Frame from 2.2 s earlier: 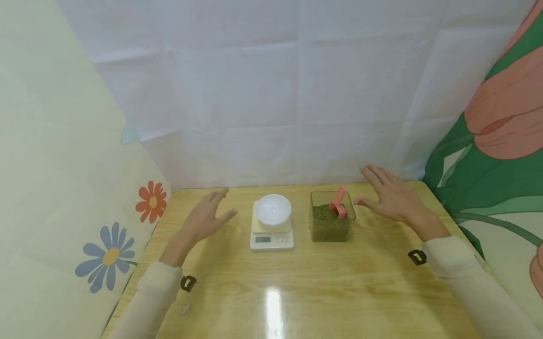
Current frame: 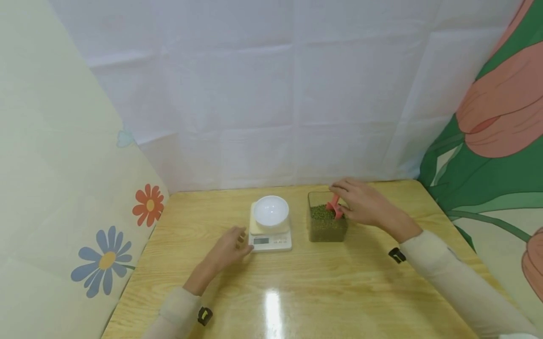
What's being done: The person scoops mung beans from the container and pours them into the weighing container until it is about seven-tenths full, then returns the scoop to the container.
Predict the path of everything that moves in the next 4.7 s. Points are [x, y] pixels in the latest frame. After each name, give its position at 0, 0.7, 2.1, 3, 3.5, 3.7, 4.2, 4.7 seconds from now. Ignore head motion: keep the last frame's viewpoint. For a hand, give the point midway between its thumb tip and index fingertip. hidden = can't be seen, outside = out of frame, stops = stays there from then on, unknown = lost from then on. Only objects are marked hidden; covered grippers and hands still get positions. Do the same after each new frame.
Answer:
left hand: [251, 240] [256, 246] [258, 249] stops
right hand: [338, 199] [340, 205] [346, 207] [349, 207] stops

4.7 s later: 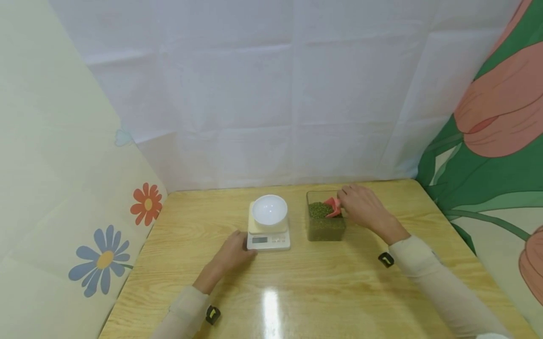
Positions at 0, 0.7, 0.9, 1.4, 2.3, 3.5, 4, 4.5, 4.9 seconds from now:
pink plastic scoop: [333, 205] [333, 205] [332, 205] [330, 205] [327, 205] [324, 205] stops
right hand: [349, 206] [348, 204] [347, 204] [345, 203] [339, 203] [336, 202] stops

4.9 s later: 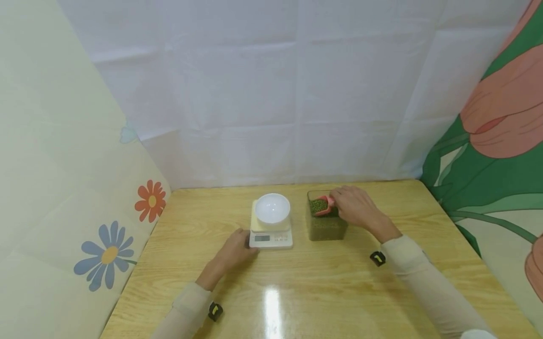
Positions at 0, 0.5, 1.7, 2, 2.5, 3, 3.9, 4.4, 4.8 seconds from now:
pink plastic scoop: [324, 204] [324, 203] [326, 202] [326, 200] [328, 199] [329, 199] [327, 194] [322, 192] [317, 192]

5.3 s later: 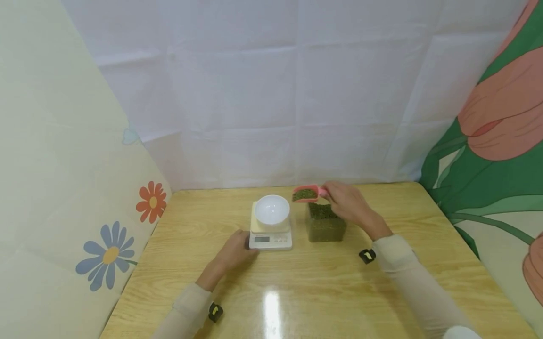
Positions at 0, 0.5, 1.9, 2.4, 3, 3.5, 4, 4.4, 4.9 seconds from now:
pink plastic scoop: [309, 194] [301, 194] [292, 198] stops
right hand: [324, 194] [316, 195] [306, 198] stops

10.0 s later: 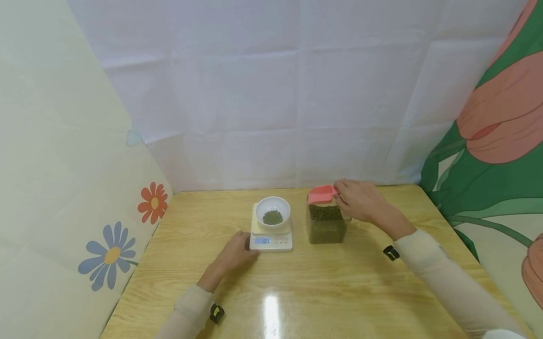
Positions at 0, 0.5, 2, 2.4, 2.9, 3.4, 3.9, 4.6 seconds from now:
pink plastic scoop: [323, 194] [329, 196] [333, 203] [332, 205] [330, 206] [329, 206] stops
right hand: [341, 198] [347, 199] [349, 204] [347, 205] [344, 206] [342, 206] [342, 208] [338, 209]

